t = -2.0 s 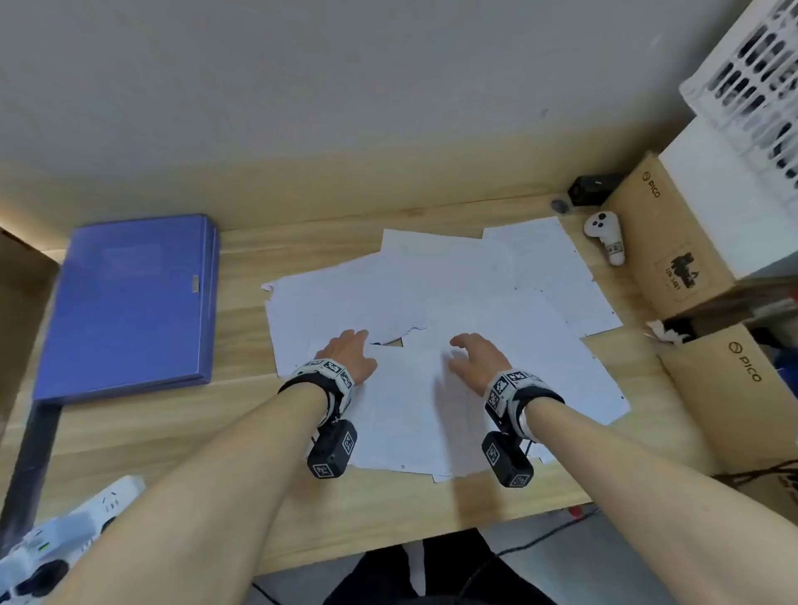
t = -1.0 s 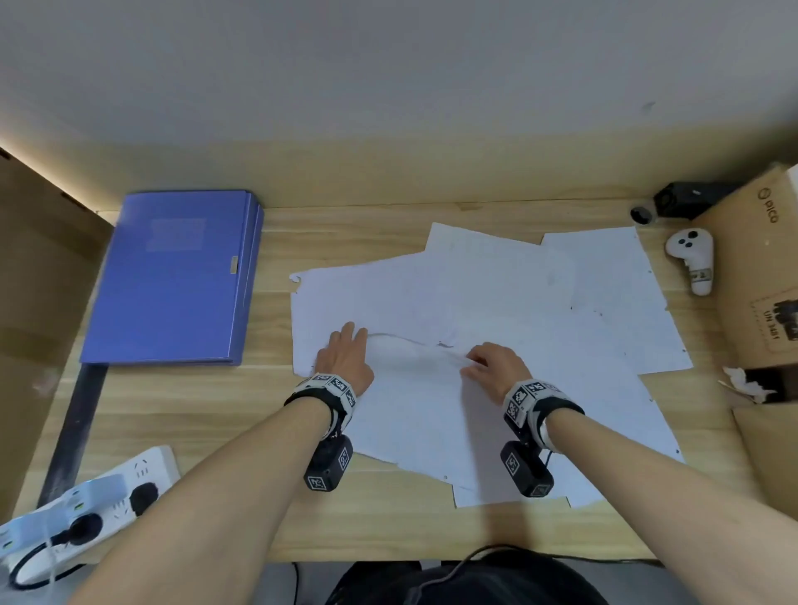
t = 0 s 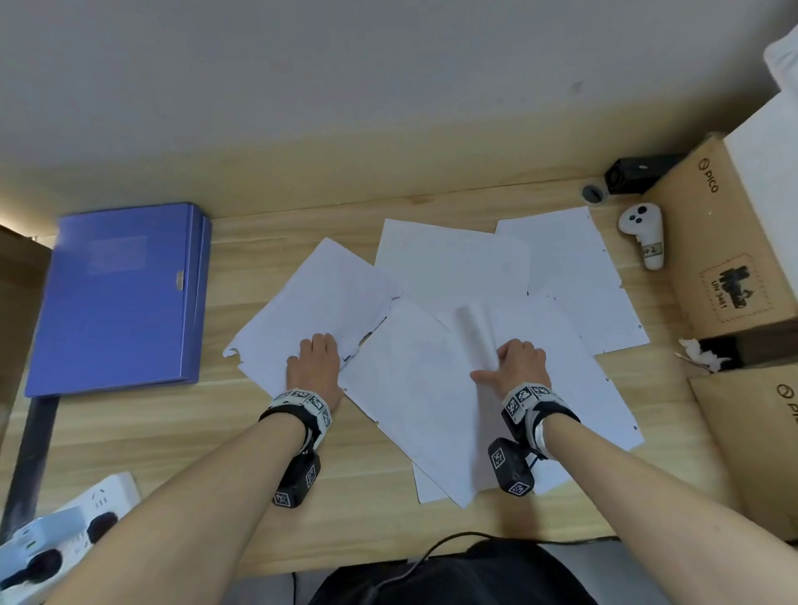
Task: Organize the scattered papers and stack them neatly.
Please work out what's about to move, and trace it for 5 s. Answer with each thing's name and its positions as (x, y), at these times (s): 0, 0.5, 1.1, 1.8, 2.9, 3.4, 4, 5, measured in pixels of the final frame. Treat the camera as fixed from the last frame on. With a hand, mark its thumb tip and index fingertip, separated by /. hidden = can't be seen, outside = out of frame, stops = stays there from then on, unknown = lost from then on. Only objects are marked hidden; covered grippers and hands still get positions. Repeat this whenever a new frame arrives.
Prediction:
white papers with printed table: (424, 397) (418, 348) (384, 268) (350, 384) stops
torn-edged white text sheet: (314, 312) (313, 299) (318, 336) (302, 393) (277, 332) stops
white printed text sheet: (453, 266) (453, 266) (453, 266) (453, 266) (453, 266) (454, 267) (450, 264) (485, 205)
white sheets with small diagram: (567, 368) (567, 368) (567, 368) (567, 368) (567, 368) (536, 375) (572, 295) (607, 249)
left hand: (326, 379)/(325, 344) (300, 337)/(303, 335) (265, 354)/(276, 329) (274, 441)/(289, 419) (408, 329)/(421, 296) (422, 320)/(446, 284) (428, 312)/(446, 283) (451, 223)/(461, 228)
right hand: (475, 375)/(500, 360) (471, 327)/(483, 320) (413, 281)/(428, 285) (329, 402)/(339, 402) (557, 344)/(572, 327) (560, 347)/(587, 346) (610, 289)/(615, 286) (624, 249)/(626, 251)

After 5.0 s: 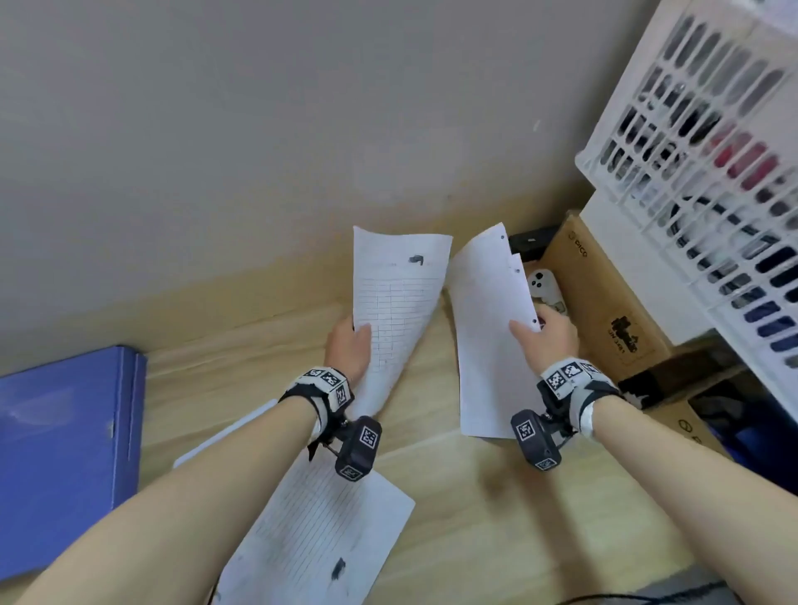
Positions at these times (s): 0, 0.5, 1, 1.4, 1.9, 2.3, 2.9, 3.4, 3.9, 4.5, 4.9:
white printed text sheet: (393, 306) (410, 421) (377, 501) (379, 450) (380, 396) (389, 406) (376, 385) (386, 389) (374, 407) (363, 446) hidden
white sheets with small diagram: (493, 334) (433, 352) (409, 420) (419, 439) (468, 385) (460, 393) (450, 395) (451, 386) (449, 369) (460, 440) (450, 445)
left hand: (365, 326)/(377, 327) (369, 424)/(372, 397) (348, 461)/(356, 449) (379, 442)/(375, 436) (378, 417)/(372, 403) (391, 415)/(374, 398) (393, 415)/(381, 424) (400, 418)/(400, 415) (334, 404)/(333, 416) (369, 377)/(382, 383) (399, 379)/(414, 385)
right hand: (516, 325)/(518, 327) (444, 387)/(454, 384) (395, 433)/(393, 436) (457, 422)/(471, 416) (500, 393)/(501, 398) (492, 398)/(488, 397) (487, 397)/(486, 394) (490, 385)/(493, 390) (485, 373)/(490, 371) (491, 399)/(493, 400) (467, 405)/(478, 405)

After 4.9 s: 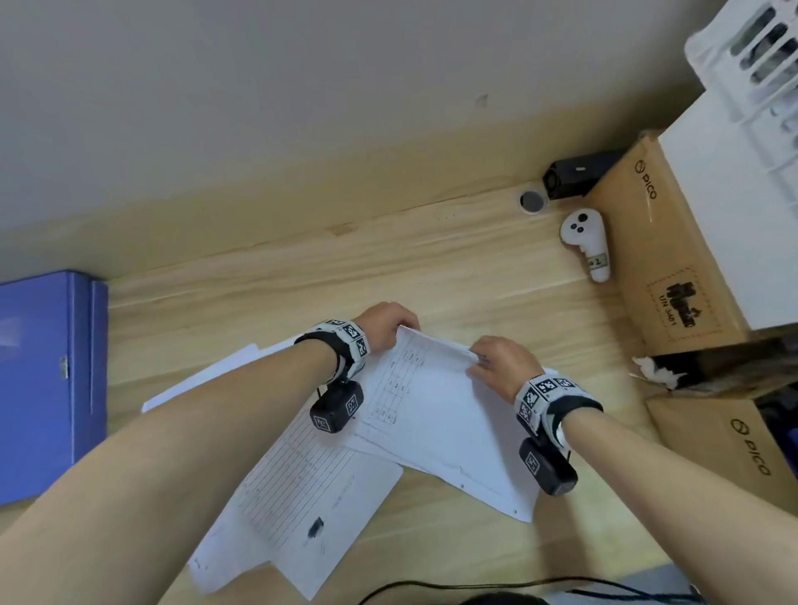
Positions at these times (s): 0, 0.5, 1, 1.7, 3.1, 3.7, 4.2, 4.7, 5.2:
white papers with printed table: (305, 493) (305, 493) (305, 493) (305, 493) (315, 439) (345, 413) (306, 458) (326, 462) (329, 480)
white sheets with small diagram: (449, 418) (420, 351) (430, 338) (423, 344) (424, 326) stops
left hand: (396, 334)/(413, 341) (350, 329)/(353, 302) (350, 345)/(365, 313) (350, 341)/(357, 312) (191, 493)/(182, 457) (233, 467)/(205, 486) (154, 417)/(169, 409) (247, 406)/(238, 428) (266, 427)/(266, 434)
right hand: (472, 369)/(486, 371) (471, 337)/(480, 346) (475, 319)/(489, 334) (479, 324)/(495, 305) (357, 418)/(361, 405) (402, 387)/(401, 375) (335, 386)/(328, 391) (323, 410)/(347, 405) (317, 431)/(302, 389)

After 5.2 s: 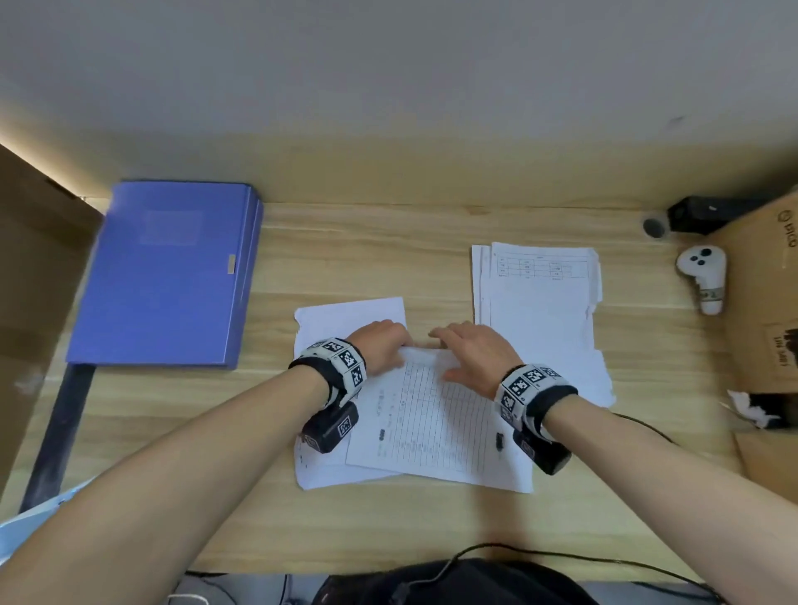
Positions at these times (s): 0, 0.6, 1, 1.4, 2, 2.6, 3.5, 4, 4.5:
white papers with printed table: (436, 422) (433, 377) (444, 380) (445, 422) (457, 354) (549, 333) (491, 258) (467, 336) (467, 356)
torn-edged white text sheet: (349, 380) (338, 370) (333, 360) (364, 362) hidden hidden hidden hidden hidden
left hand: (396, 359)/(398, 365) (325, 397)/(291, 373) (320, 394)/(303, 388) (326, 346)/(344, 346) (432, 245)/(445, 226) (480, 308)/(476, 305) (447, 273)/(442, 254) (432, 333)/(419, 297) (429, 337)/(425, 307)
right hand: (443, 374)/(435, 335) (472, 347)/(484, 348) (480, 353)/(499, 359) (467, 374)/(479, 367) (484, 323)/(501, 331) (592, 326)/(619, 314) (541, 284)/(545, 273) (512, 341)/(533, 304) (515, 351)/(517, 315)

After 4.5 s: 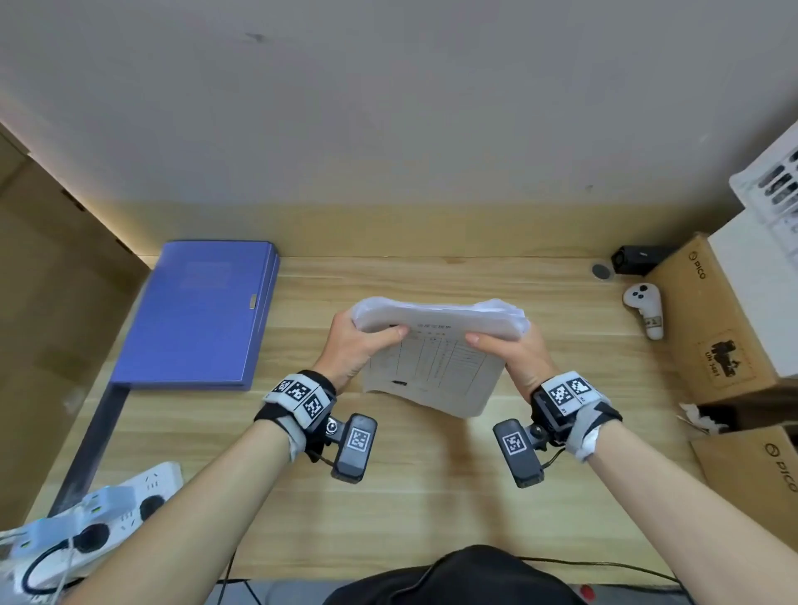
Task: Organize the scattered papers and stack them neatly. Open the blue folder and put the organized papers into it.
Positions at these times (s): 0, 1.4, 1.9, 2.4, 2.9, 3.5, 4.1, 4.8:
blue box folder: (196, 312) (196, 312) (196, 312) (196, 312) (196, 312) (213, 310) (347, 340) (383, 352)
white papers with printed table: (436, 352) (502, 383) (510, 381) (513, 365) stops
left hand: (405, 334)/(402, 312) (471, 360)/(473, 356) (430, 348)/(428, 343) (281, 322)/(292, 308) (160, 332)/(156, 319) (156, 333)/(136, 328) (292, 363)/(288, 349) (390, 379)/(384, 350)
right hand: (468, 340)/(469, 316) (544, 349)/(552, 349) (521, 340)/(546, 317) (380, 320)/(381, 318) (270, 320)/(270, 321) (258, 335)/(261, 322) (399, 378)/(394, 357) (459, 370)/(451, 357)

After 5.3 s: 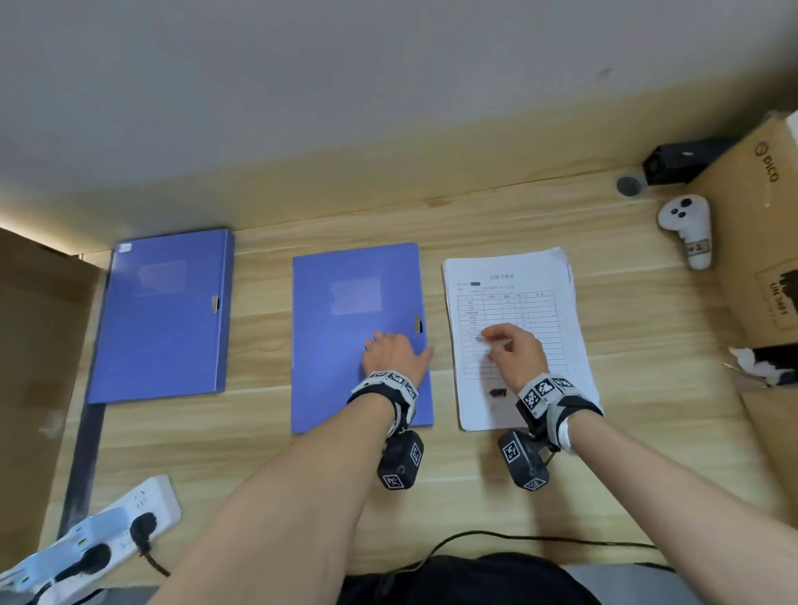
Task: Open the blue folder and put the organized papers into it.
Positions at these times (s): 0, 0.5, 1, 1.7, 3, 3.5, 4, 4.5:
blue box folder: (359, 334) (359, 337) (349, 346) (308, 344) (283, 339) stops
white papers with printed table: (517, 337) (517, 337) (517, 337) (517, 337) (513, 339) (504, 340) (448, 323) (352, 325)
left hand: (430, 346)/(397, 350) (397, 330)/(376, 347) (260, 328)/(259, 337) (217, 403)/(224, 368) (461, 348)/(444, 333) (476, 358)/(482, 337) (413, 345)/(409, 336) (292, 350)/(299, 347)
right hand: (499, 350)/(481, 337) (450, 346)/(433, 332) (388, 377)/(389, 359) (394, 382)/(392, 339) (577, 346)/(579, 341) (550, 332)/(560, 330) (503, 314)/(514, 306) (383, 325)/(393, 317)

